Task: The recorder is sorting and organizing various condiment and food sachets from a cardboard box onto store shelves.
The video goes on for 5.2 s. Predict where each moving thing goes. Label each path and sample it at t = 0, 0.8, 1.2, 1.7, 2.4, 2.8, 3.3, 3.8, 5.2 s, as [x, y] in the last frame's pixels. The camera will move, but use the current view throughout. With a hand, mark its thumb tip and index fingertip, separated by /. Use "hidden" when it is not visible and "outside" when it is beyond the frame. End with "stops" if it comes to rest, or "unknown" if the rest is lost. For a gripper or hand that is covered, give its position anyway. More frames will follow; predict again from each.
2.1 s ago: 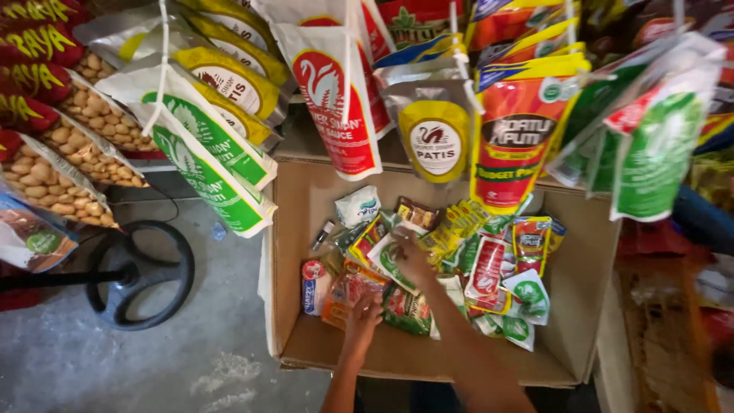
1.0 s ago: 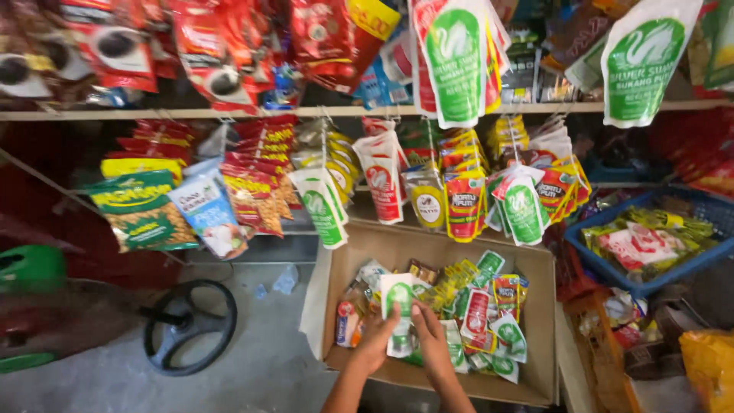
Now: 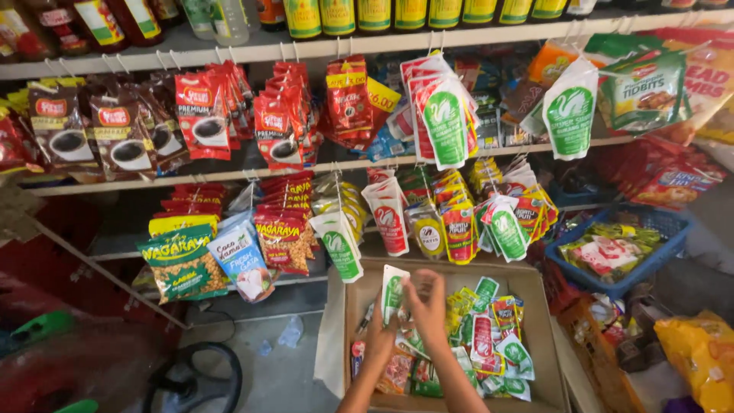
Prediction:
small green and white vinegar pouch: [393, 294] [393, 249] [392, 249] [390, 240] [389, 219] [385, 225] stops
red and yellow Datu Puti sachet: [506, 317] [506, 317] [506, 317] [506, 317] [506, 317] [506, 317] [506, 317] [506, 317] [494, 346]
left hand: [399, 316]/[388, 289] [394, 273]/[389, 239] [393, 269]/[388, 237] [393, 258]/[387, 226] [393, 245]/[386, 217] [413, 296]/[412, 274] [447, 393]/[445, 380] [462, 391]/[463, 383] [451, 373]/[450, 369]
right hand: [406, 283]/[419, 273] [406, 232]/[405, 229] [404, 230]/[403, 226] [404, 222]/[405, 219] [405, 215]/[404, 209] [428, 284]/[424, 280] [458, 398]/[453, 386] [499, 385]/[503, 345] [463, 357]/[495, 340]

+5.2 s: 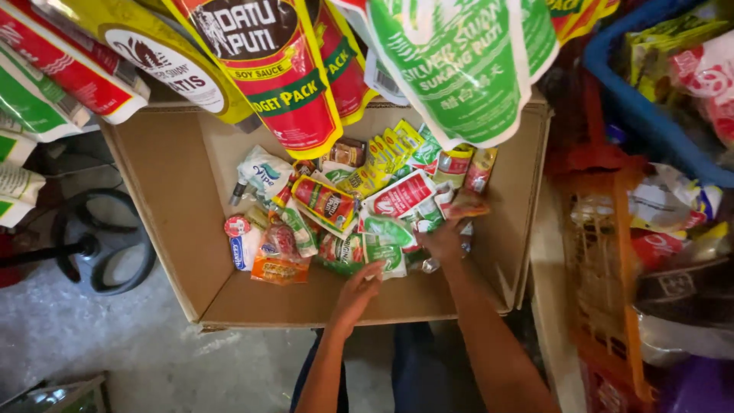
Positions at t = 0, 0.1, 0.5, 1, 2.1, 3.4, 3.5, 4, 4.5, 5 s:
small green and white vinegar pouch: hidden hidden [368, 244] [349, 264] [146, 369] [10, 194] outside [8, 143] [17, 90] outside
red and yellow Datu Puti sachet: [464, 206] [459, 235] stops
left hand: [380, 278]/[382, 266] [374, 276]/[379, 263] [354, 270]/[354, 254] [309, 279]/[304, 263] [131, 340]/[191, 307] outside outside outside outside [158, 249]/[70, 209]
right hand: [414, 230]/[465, 205] [416, 235]/[448, 205] [398, 236]/[409, 201] [373, 277]/[383, 216] [100, 354]/[117, 332] [50, 103]/[65, 81] [47, 96]/[63, 75] [67, 70]/[88, 50] outside [252, 237]/[250, 214]

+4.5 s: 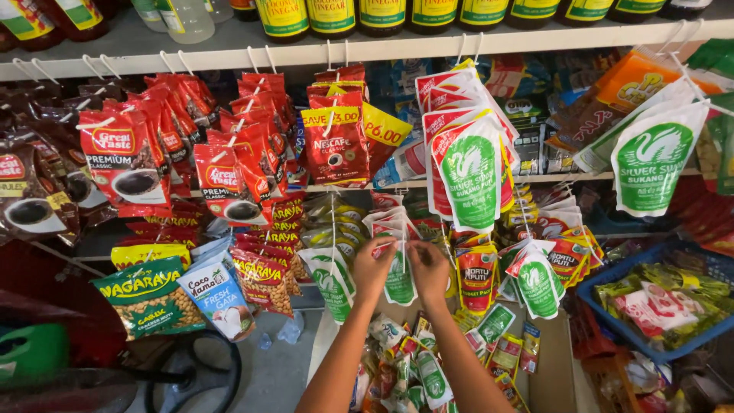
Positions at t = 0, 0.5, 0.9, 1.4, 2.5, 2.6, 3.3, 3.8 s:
small green and white vinegar pouch: [434, 379] [434, 379] [434, 379] [434, 379] [455, 396] [462, 399] [420, 379] [406, 311]
left hand: [396, 244]/[392, 240] [412, 335]/[393, 314] outside outside [448, 394]/[448, 380] [454, 404]/[458, 389] [406, 376]/[414, 363] [394, 305]/[398, 294]
right hand: [410, 248]/[411, 244] [434, 341]/[434, 330] outside outside [458, 410]/[468, 386] [465, 407]/[475, 382] [427, 359]/[425, 350] [415, 293]/[414, 287]

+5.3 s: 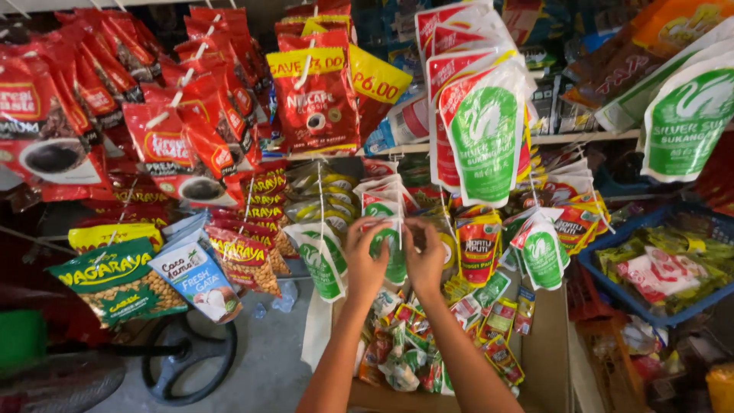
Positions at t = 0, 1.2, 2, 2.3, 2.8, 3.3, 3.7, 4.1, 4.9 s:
green Del Monte tomato sauce pouch: hidden [424, 364] [436, 361] [453, 367] [453, 382] [459, 377] [474, 373] [466, 369] [442, 358]
left hand: [387, 242]/[388, 224] [435, 403]/[433, 380] [454, 393]/[449, 378] outside outside/[423, 394] outside/[454, 402] [460, 396]/[457, 390] [450, 371]/[451, 366] [424, 344]/[420, 353]
right hand: [404, 230]/[407, 222] [451, 411]/[447, 395] [456, 385]/[450, 381] [448, 380]/[448, 374] [469, 367]/[443, 362] [468, 349]/[461, 351] [483, 343]/[480, 336] [478, 347]/[474, 342] [456, 392]/[448, 364]

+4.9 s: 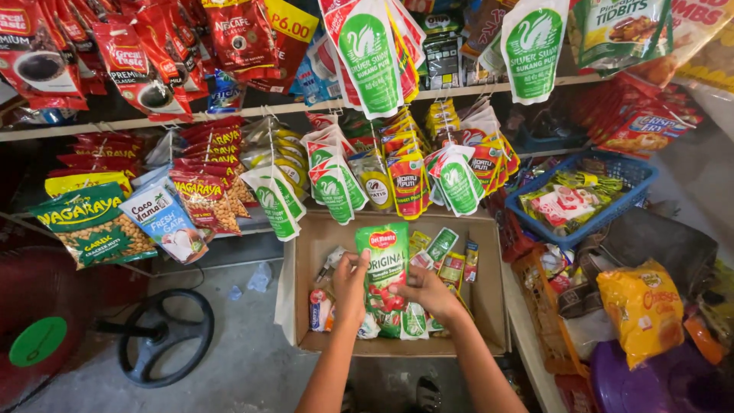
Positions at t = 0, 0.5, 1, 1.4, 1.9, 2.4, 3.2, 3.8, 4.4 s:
green Del Monte tomato sauce pouch: [383, 267] [363, 263] [385, 261] [437, 214] [533, 100] [534, 88] [554, 95] [539, 86] [523, 77]
left hand: [366, 254]/[364, 264] [368, 264]/[374, 249] [384, 263]/[360, 228] [443, 206]/[438, 164] [584, 69]/[592, 6] [621, 72]/[653, 10] [621, 77]/[588, 33] [610, 68]/[583, 24] [569, 62]/[545, 32]
right hand: [393, 290]/[388, 272] [384, 274]/[387, 263] [399, 242]/[391, 248] [469, 182]/[458, 183] [602, 40]/[602, 33] [552, 98]/[596, 43] [655, 36]/[671, 23] [637, 33]/[635, 22] [580, 63]/[620, 6]

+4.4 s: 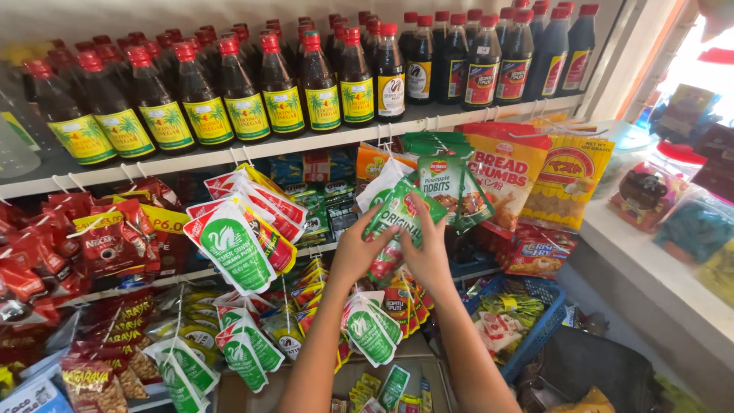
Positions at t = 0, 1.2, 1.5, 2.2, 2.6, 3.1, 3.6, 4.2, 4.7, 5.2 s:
green Del Monte tomato sauce pouch: [398, 227] [400, 194] [400, 194] [400, 194] [400, 194] [400, 194] [400, 194] [400, 194] [400, 194] hidden
large green and white vinegar pouch: outside outside outside outside outside outside outside [401, 246] [397, 233] [398, 229]
left hand: [396, 231]/[380, 206] outside outside outside outside outside [324, 396]/[322, 394] [396, 237]/[384, 209] [397, 221]/[383, 197] [398, 218]/[383, 192]
right hand: [405, 231]/[415, 193] outside outside outside outside outside [348, 396]/[346, 395] [418, 211]/[418, 203] [413, 201]/[415, 186] [415, 198]/[417, 183]

